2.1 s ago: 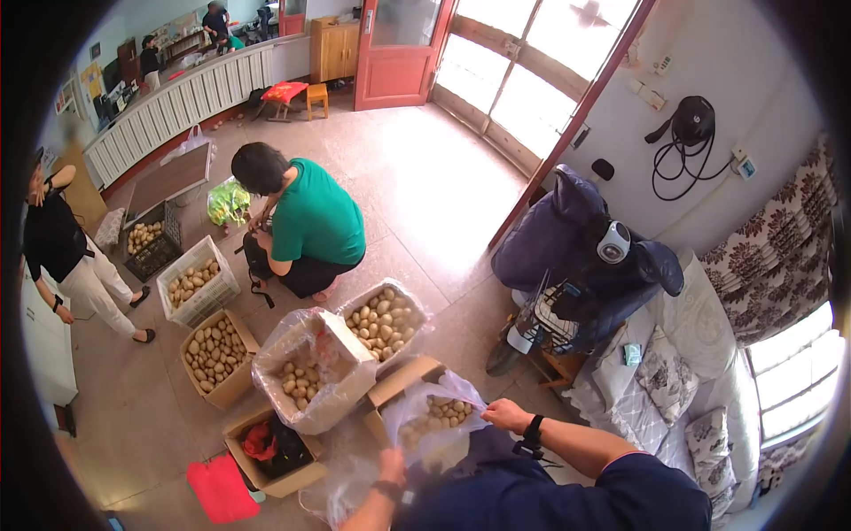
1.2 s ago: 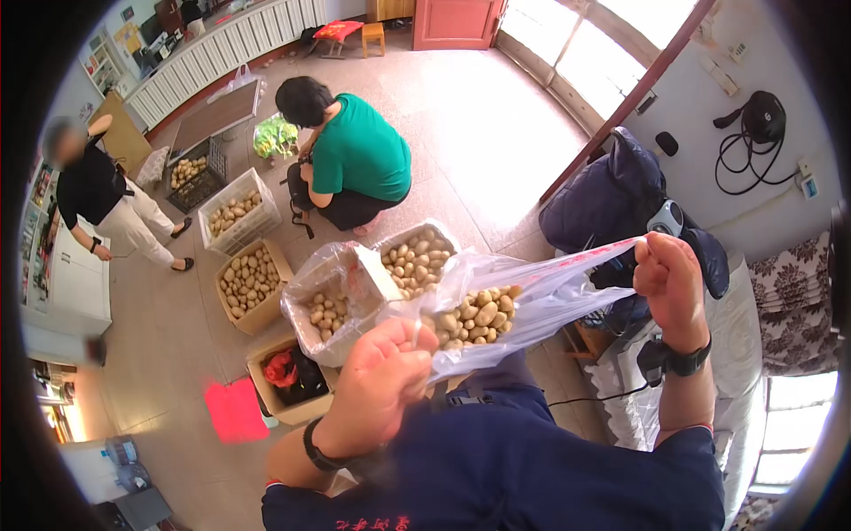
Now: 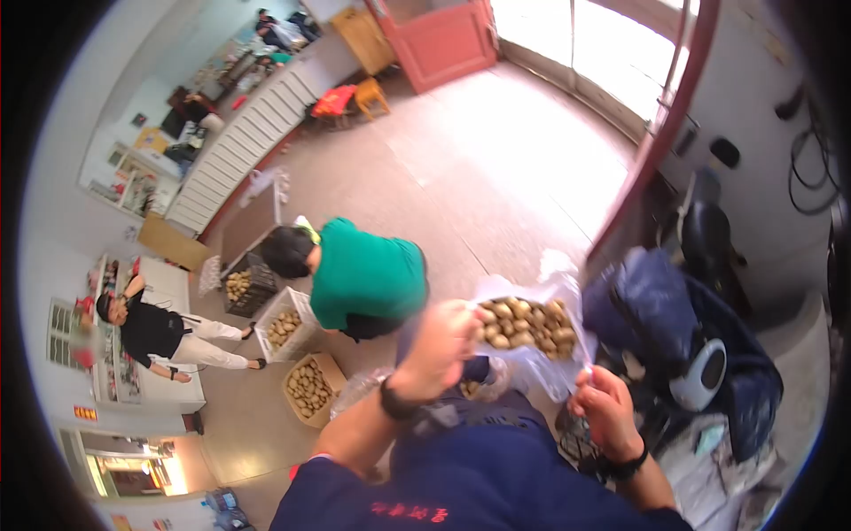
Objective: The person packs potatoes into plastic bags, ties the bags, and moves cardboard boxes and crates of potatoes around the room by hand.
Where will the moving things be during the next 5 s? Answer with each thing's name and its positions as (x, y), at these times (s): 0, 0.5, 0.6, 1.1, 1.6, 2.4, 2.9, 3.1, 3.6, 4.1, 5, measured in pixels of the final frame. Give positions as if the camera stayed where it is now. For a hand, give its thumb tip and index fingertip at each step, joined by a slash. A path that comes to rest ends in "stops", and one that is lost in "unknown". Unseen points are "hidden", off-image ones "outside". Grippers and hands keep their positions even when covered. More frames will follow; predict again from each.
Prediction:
translucent plastic bag of potatoes: (527, 332) (550, 296) (538, 276) (452, 184) (388, 122) (309, 121) (268, 134) (252, 142) (217, 166) (209, 197) (230, 215)
left hand: (478, 318)/(483, 319) (509, 211)/(503, 218) (492, 195)/(490, 204) (409, 128)/(412, 138) (330, 109)/(329, 112) (262, 117)/(261, 116) (228, 125)/(228, 126) (215, 133)/(215, 134) (194, 151)/(194, 152) (190, 171)/(190, 173) (218, 183)/(220, 184)
right hand: (586, 393)/(581, 384) (579, 267)/(571, 264) (551, 228)/(543, 228) (453, 113)/(450, 115) (383, 62)/(383, 68) (280, 74)/(281, 76) (237, 95)/(239, 97) (218, 109)/(221, 110) (181, 144)/(186, 143) (173, 179)/(177, 177) (210, 191)/(213, 191)

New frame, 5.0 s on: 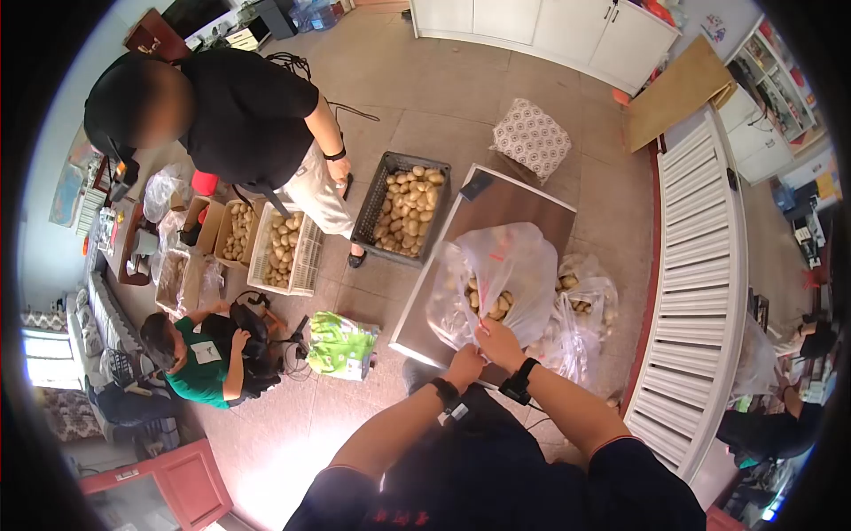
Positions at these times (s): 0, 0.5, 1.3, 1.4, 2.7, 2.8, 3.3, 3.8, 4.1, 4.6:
translucent plastic bag of potatoes: (495, 283) (493, 289) (469, 296) stops
left hand: (484, 356)/(481, 356) (464, 357)/(462, 347) (372, 467)/(369, 466) (389, 493)/(388, 493) outside outside outside (245, 527)/(249, 525) (178, 474)/(182, 472) (130, 398)/(132, 396)
right hand: (480, 326)/(483, 329) (471, 323)/(477, 326) (438, 336)/(447, 326) (431, 339)/(438, 318) (331, 466)/(336, 463) (310, 475)/(315, 472) (227, 475)/(231, 473) (208, 456)/(212, 457) (189, 444)/(191, 445) (145, 386)/(149, 388)

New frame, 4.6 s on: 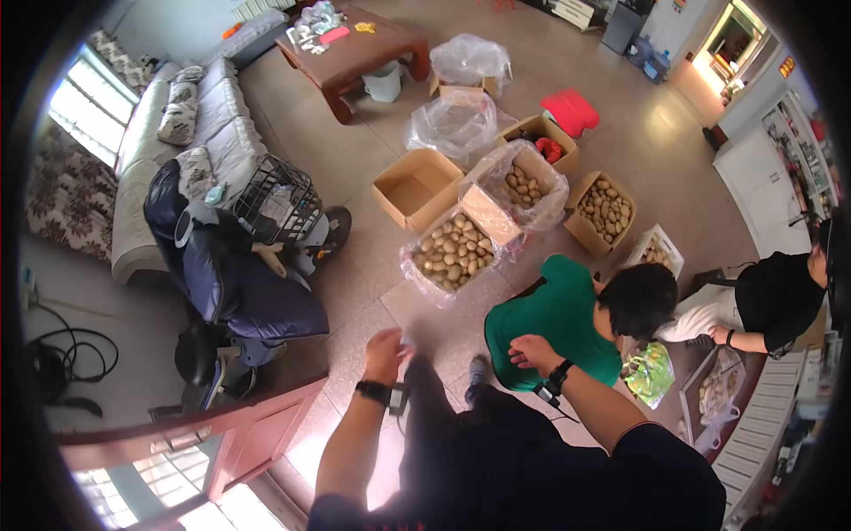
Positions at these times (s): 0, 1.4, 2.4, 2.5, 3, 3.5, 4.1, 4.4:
clear plastic bag with a few potatoes: (520, 186) (515, 181) (455, 206) (451, 217) (451, 223) (451, 226) (444, 177) (441, 170)
brown cardboard box: (512, 194) (513, 190) (452, 217) (448, 228) (449, 232) (448, 235) (453, 227) (453, 227)
left hand: (397, 331)/(401, 325) (485, 193)/(483, 200) (392, 185)/(393, 198) (388, 195)/(387, 207) (397, 205)/(402, 210) (403, 202)/(406, 206) (375, 192)/(380, 196) (386, 200)/(387, 207)
right hand: (514, 341)/(512, 345) (519, 228)/(518, 236) (513, 236)/(521, 245) (506, 247)/(512, 265) (504, 252)/(503, 256) (508, 271)/(504, 273) (489, 222)/(491, 222) (479, 203)/(479, 203)

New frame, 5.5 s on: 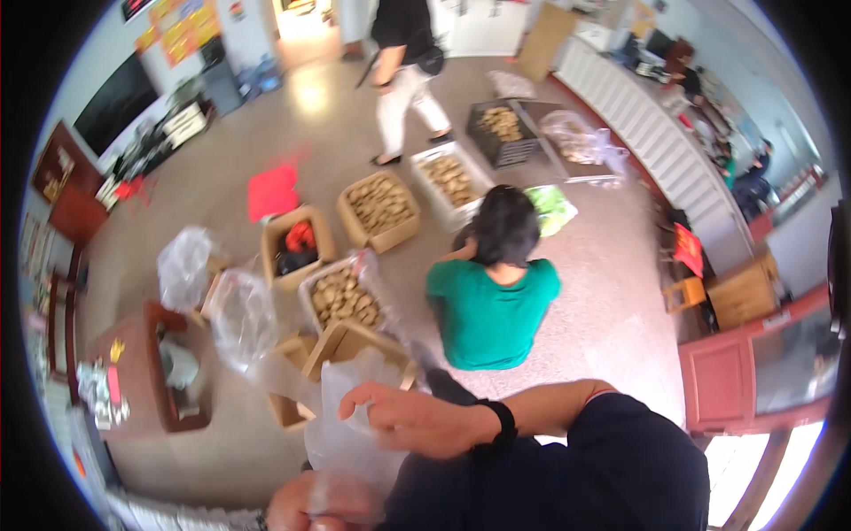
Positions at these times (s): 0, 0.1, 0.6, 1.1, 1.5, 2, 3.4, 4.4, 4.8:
clear plastic bag with a few potatoes: (352, 425) (389, 439) (619, 436) (655, 394) (691, 355) (700, 314) (651, 117) (622, 134) (622, 134)
left hand: (316, 518)/(338, 499) outside (687, 426)/(684, 427) (617, 349)/(613, 357) (639, 261)/(637, 266) (659, 231)/(655, 235) (642, 181)/(642, 185) (675, 193)/(675, 197) (688, 232)/(687, 234)
right hand: (383, 436)/(395, 432) (434, 475)/(438, 476) (645, 420)/(638, 420) (685, 395)/(681, 397) (726, 357)/(723, 365) (730, 302)/(729, 306) (666, 106)/(666, 107) (631, 122)/(632, 124) (640, 157)/(637, 157)

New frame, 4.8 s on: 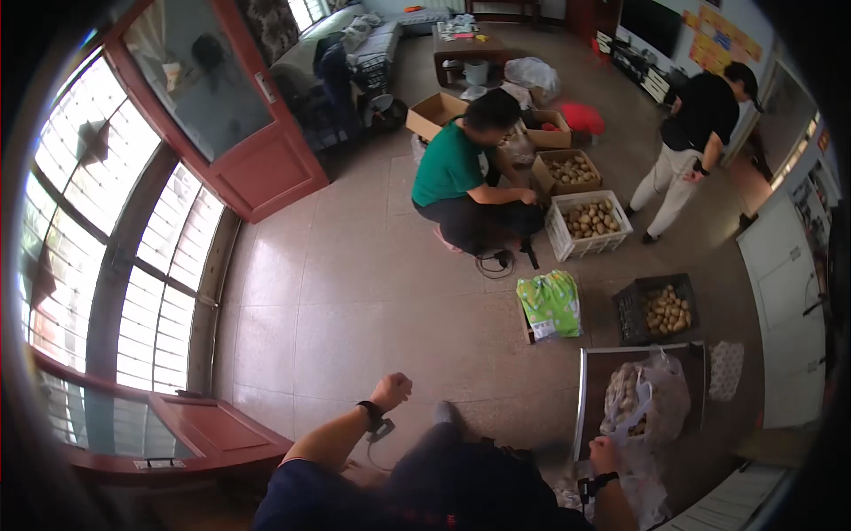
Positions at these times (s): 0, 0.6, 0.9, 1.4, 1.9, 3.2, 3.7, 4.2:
brown cardboard box: (437, 115) (437, 115) (437, 115) (437, 115) (437, 115) (447, 126) (449, 109) (452, 103)
left hand: (409, 384)/(409, 390) (328, 325)/(331, 336) (292, 334)/(294, 338) (264, 224)/(265, 229) (331, 123)/(330, 127) (422, 111)/(416, 114) (417, 96)/(416, 98) (419, 111)/(419, 114)
right hand: (593, 444)/(596, 441) (495, 344)/(497, 343) (425, 240)/(427, 244) (382, 184)/(384, 189) (400, 148)/(400, 152) (408, 116)/(406, 119) (414, 112)/(411, 115) (433, 122)/(430, 124)

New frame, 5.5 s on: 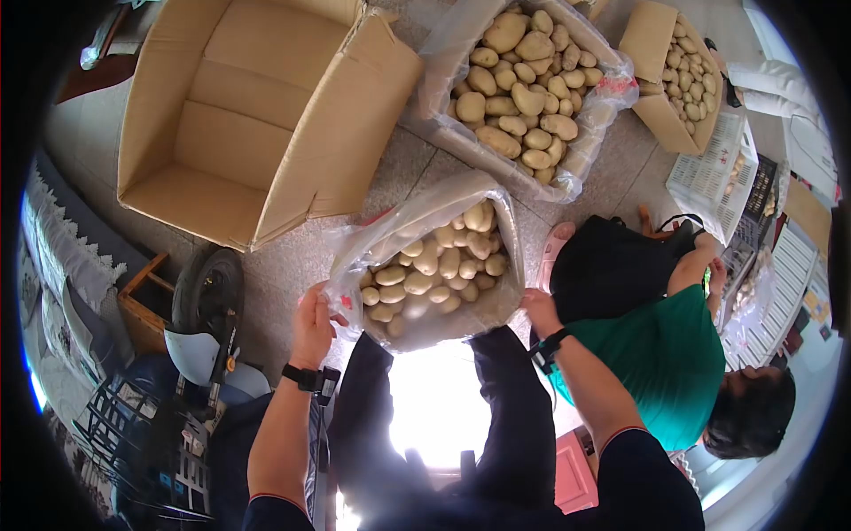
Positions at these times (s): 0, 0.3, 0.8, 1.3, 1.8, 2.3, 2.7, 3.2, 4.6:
clear plastic bag full of potatoes: (428, 265) (431, 264) (439, 265) (447, 276) (441, 287) (423, 295) (440, 298) (445, 348) outside
left hand: (325, 297)/(337, 295) (350, 303)/(341, 288) (356, 310)/(351, 309) (362, 386)/(350, 390) (366, 447)/(372, 451) (356, 438)/(364, 436) (348, 452)/(361, 456) (376, 524)/(386, 528) unknown
right hand: (524, 298)/(519, 294) (524, 250)/(522, 247) (565, 267)/(557, 261) (601, 286)/(598, 282) (582, 300)/(570, 280) (525, 201)/(512, 181) (610, 316)/(604, 326) (573, 477)/(568, 475) unknown

